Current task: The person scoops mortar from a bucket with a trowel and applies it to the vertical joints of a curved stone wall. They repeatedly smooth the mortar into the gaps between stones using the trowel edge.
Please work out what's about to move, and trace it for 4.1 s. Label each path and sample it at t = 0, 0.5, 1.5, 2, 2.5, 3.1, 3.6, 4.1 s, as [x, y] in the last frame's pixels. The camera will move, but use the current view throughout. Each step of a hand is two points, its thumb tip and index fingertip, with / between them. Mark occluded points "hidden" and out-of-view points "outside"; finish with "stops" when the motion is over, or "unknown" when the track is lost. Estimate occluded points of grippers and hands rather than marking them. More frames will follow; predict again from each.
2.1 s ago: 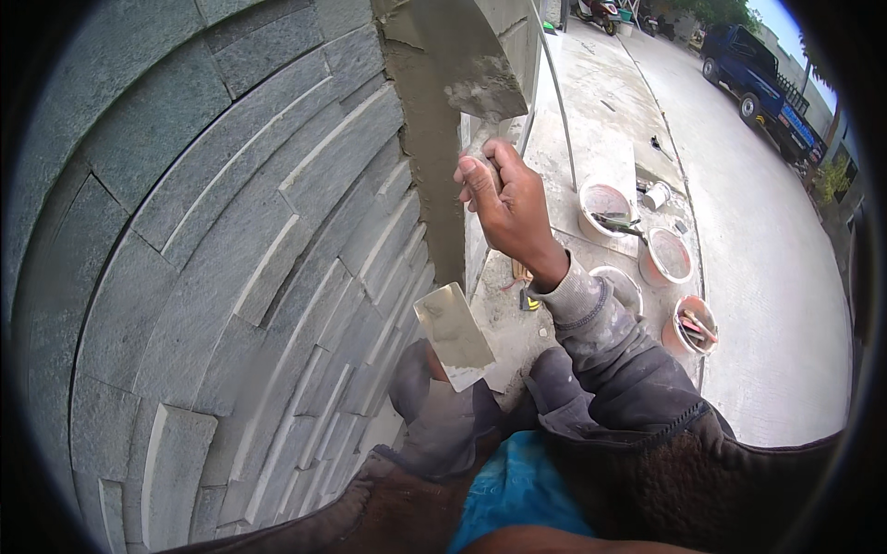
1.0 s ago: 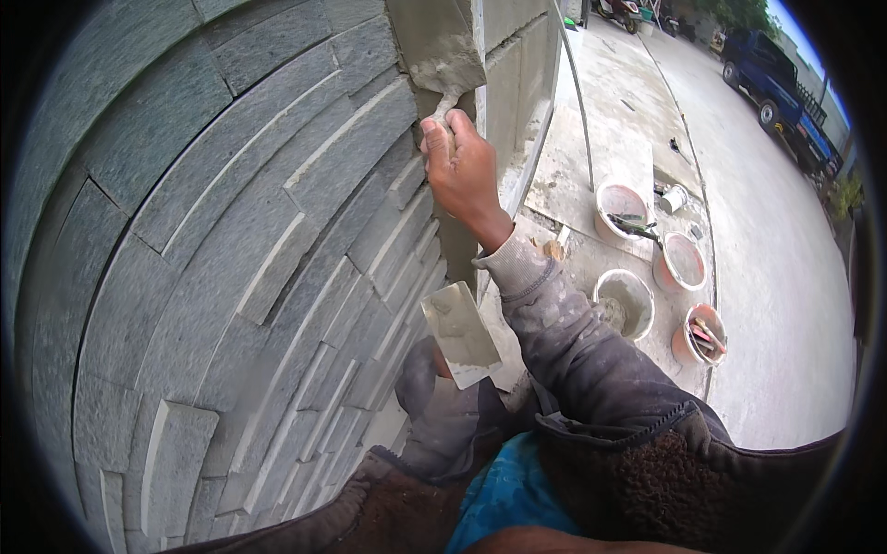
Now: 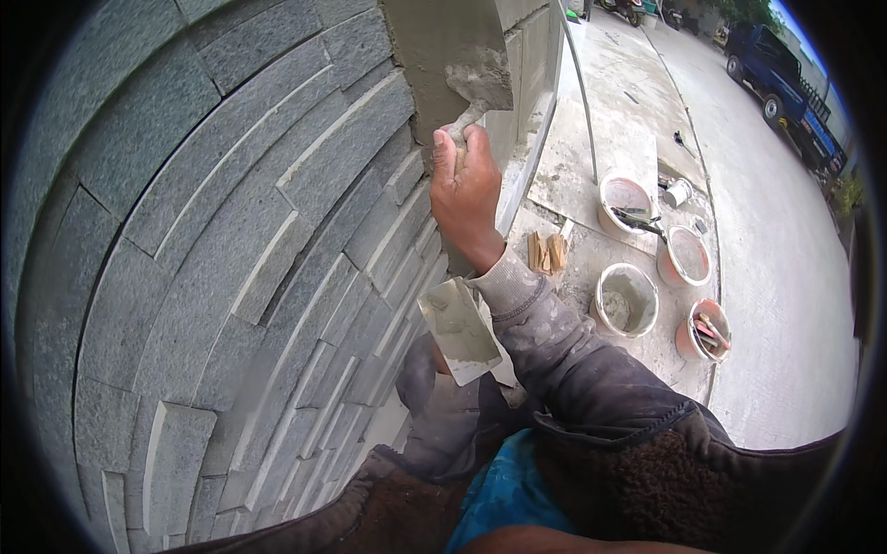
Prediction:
mortar trowel with wooden handle: [477, 80] [441, 83] [467, 41] outside [427, 32] [437, 8] outside outside
left hand: [432, 317]/[456, 294] [432, 318]/[454, 299] [423, 335]/[447, 316] [430, 323]/[457, 303] [429, 320]/[459, 298] [430, 319]/[461, 297] unknown
right hand: [435, 137]/[448, 139] [411, 148]/[430, 148] [425, 108]/[442, 111] [429, 48]/[442, 67] [396, 94]/[414, 99] [400, 71]/[423, 80] [415, 35]/[431, 53] outside/[447, 8]

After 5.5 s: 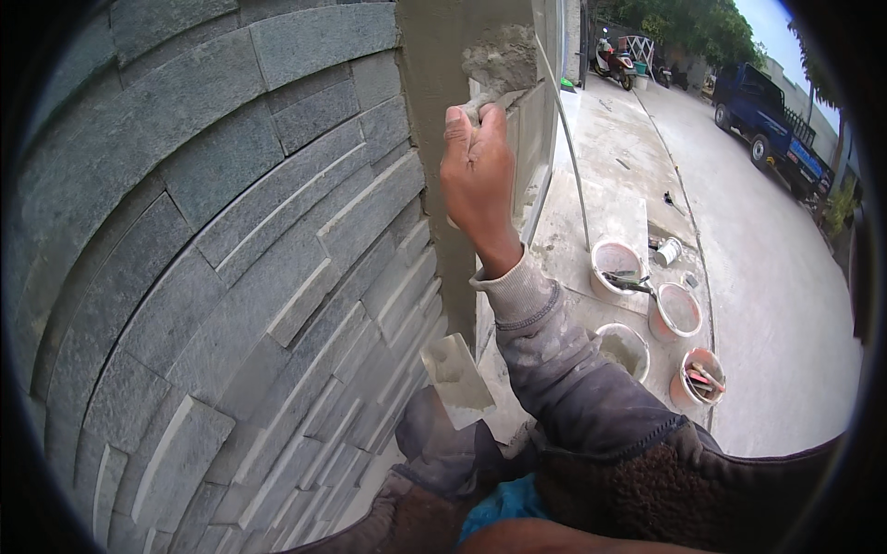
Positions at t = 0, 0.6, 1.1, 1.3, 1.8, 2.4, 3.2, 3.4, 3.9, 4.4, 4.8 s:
mortar trowel with wooden handle: [499, 64] [462, 23] outside outside [475, 0] outside [504, 368] [535, 379] [553, 382] [533, 346] [499, 356]
rectangular metal plastering float: hidden hidden hidden hidden hidden hidden [494, 402] [493, 388] [423, 344] [476, 406] [436, 414]
right hand: [450, 112]/[463, 124] [419, 66]/[439, 78] [407, 14]/[425, 32] [426, 12]/[442, 33] [423, 39]/[443, 52] outside/[464, 9] [560, 373]/[559, 400] [587, 386]/[585, 412] [582, 413]/[588, 398] [559, 386]/[566, 370] [517, 387]/[523, 377]

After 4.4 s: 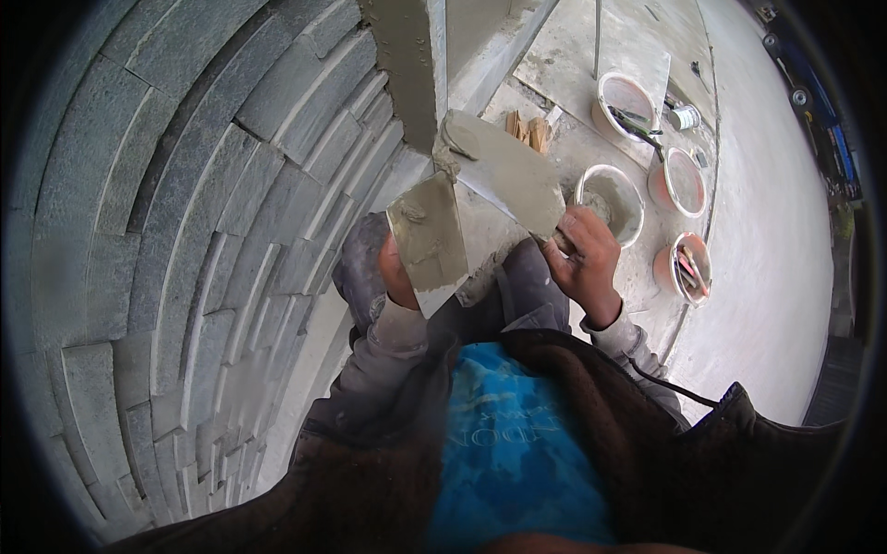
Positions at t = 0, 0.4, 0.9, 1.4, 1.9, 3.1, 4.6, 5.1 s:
mortar trowel with wooden handle: [510, 177] [467, 176] [451, 158] [448, 145] [449, 167] [450, 157] [452, 124] [481, 247]
rectangular metal plastering float: [428, 244] [382, 249] [388, 251] [383, 245] [384, 246] [386, 245] [383, 240] [359, 208]
left hand: [388, 228]/[409, 201] [343, 251]/[363, 217] [349, 255]/[366, 228] [342, 247]/[367, 217] [345, 250]/[365, 221] [354, 248]/[371, 222] [347, 241]/[370, 212] [331, 226]/[354, 190]
right hand: [537, 238]/[550, 221] [485, 220]/[495, 207] [467, 198]/[479, 196] [470, 185]/[482, 184] [462, 206]/[472, 197] [467, 197]/[480, 197] [469, 174]/[483, 167] [518, 276]/[519, 257]

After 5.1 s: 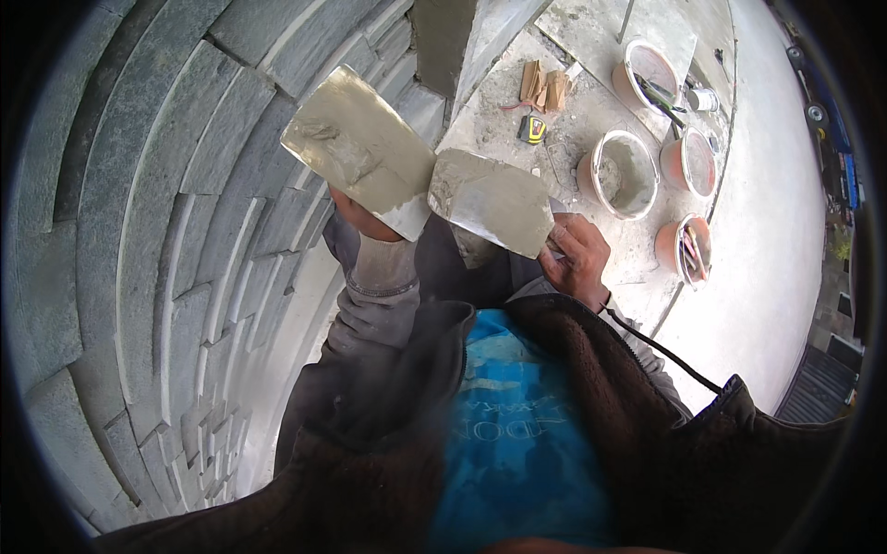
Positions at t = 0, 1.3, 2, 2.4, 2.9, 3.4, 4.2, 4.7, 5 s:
mortar trowel with wooden handle: [499, 206] [483, 80] [477, 58] [489, 46] [473, 91] [491, 46] [469, 30] [451, 16] [543, 85]
rectangular metal plastering float: [360, 152] [402, 182] [404, 182] [405, 181] [404, 179] [401, 180] stops
left hand: [325, 173]/[355, 131] [375, 187]/[402, 154] [449, 195]/[414, 157] [417, 182]/[401, 152] [364, 181]/[392, 149] [370, 188]/[402, 152] [432, 192]/[403, 152] [364, 197]/[383, 162] [371, 177]/[400, 146]
right hand: [537, 242]/[542, 223] [498, 137]/[511, 129] [489, 118]/[508, 115] [502, 105]/[520, 106] [486, 143]/[502, 140] [495, 111]/[514, 106] [448, 83]/[450, 85] [422, 71]/[434, 67] [537, 156]/[523, 164]

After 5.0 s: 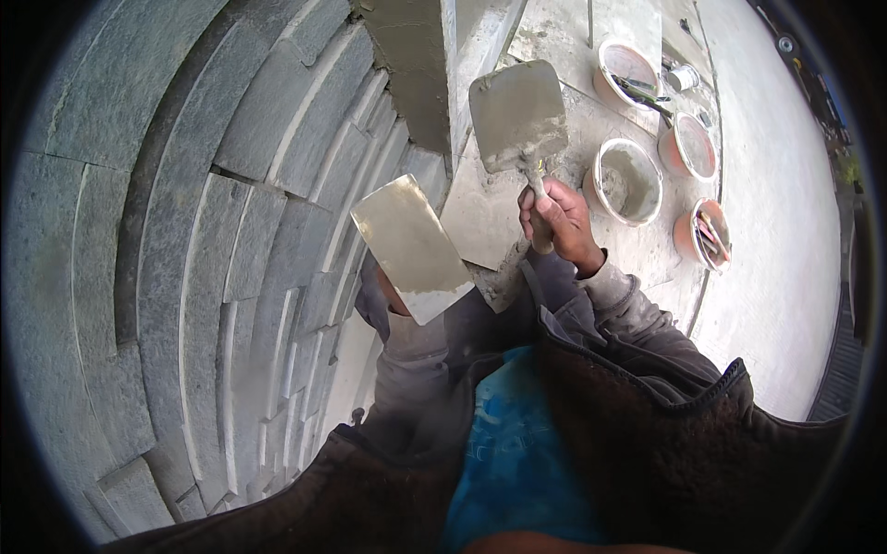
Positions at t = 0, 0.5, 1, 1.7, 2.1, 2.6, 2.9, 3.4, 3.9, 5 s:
mortar trowel with wooden handle: [521, 127] [537, 245] [514, 222] [625, 189] [638, 185] [619, 181] [618, 177] [606, 179] [629, 194] [609, 186]
rectangular metal plastering float: [412, 249] [393, 236] [432, 261] [406, 237] [473, 247] [509, 240] [509, 241] [508, 239] [564, 199] [486, 214]
left hand: [387, 248]/[406, 214] [372, 234]/[393, 198] [414, 245]/[417, 198] [393, 234]/[397, 218] [464, 241]/[474, 233] [499, 225]/[515, 224] [499, 227]/[514, 226] [499, 226]/[510, 225] [574, 206]/[569, 187] [448, 220]/[475, 199]
right hand: [532, 199]/[521, 208] [580, 272]/[585, 282] [561, 260]/[566, 239] [626, 206]/[620, 217] [652, 202]/[655, 204] [630, 197]/[631, 200] [632, 186]/[632, 188] [621, 182]/[623, 193] [628, 234]/[636, 218] [632, 204]/[630, 214]

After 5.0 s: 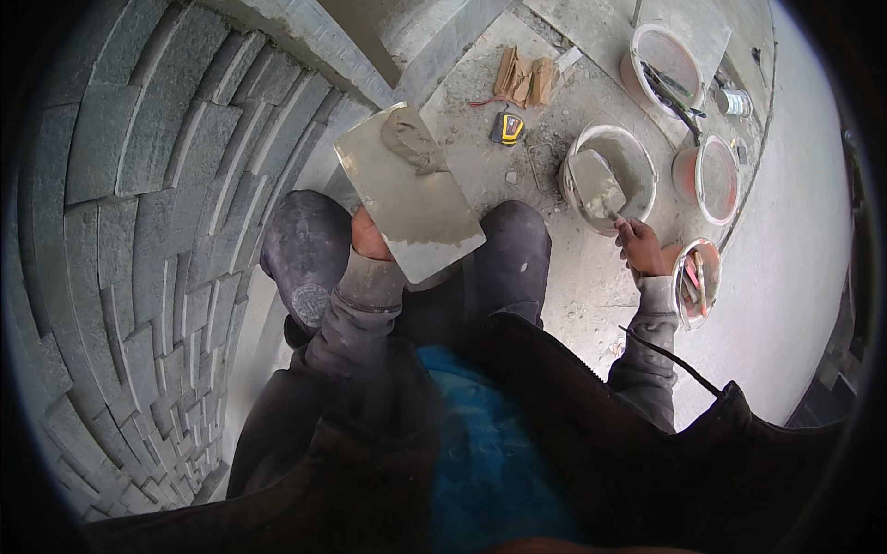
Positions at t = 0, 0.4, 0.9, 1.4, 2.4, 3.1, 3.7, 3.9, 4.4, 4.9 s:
mortar trowel with wooden handle: [599, 191] [627, 207] [611, 201] [597, 203] stops
rectangular metal plastering float: [409, 191] [370, 164] [347, 109] [381, 143] [384, 120] [353, 90] [338, 65] [325, 58] [365, 118] [357, 120]
left hand: [361, 190]/[399, 171] [345, 160]/[356, 143] [338, 119]/[324, 106] [357, 137]/[361, 123] [359, 112]/[360, 99] [322, 81]/[331, 71] [305, 57]/[302, 44] [302, 72]/[289, 48] [337, 113]/[340, 98] [329, 113]/[331, 98]
right hand: [618, 222]/[613, 231] [644, 235]/[641, 241] [635, 244]/[638, 239] [570, 253]/[570, 249] [521, 261]/[523, 256] [517, 256]/[517, 252] [519, 259]/[515, 255] [517, 260]/[514, 257] [515, 259]/[510, 254] [512, 258]/[507, 254]

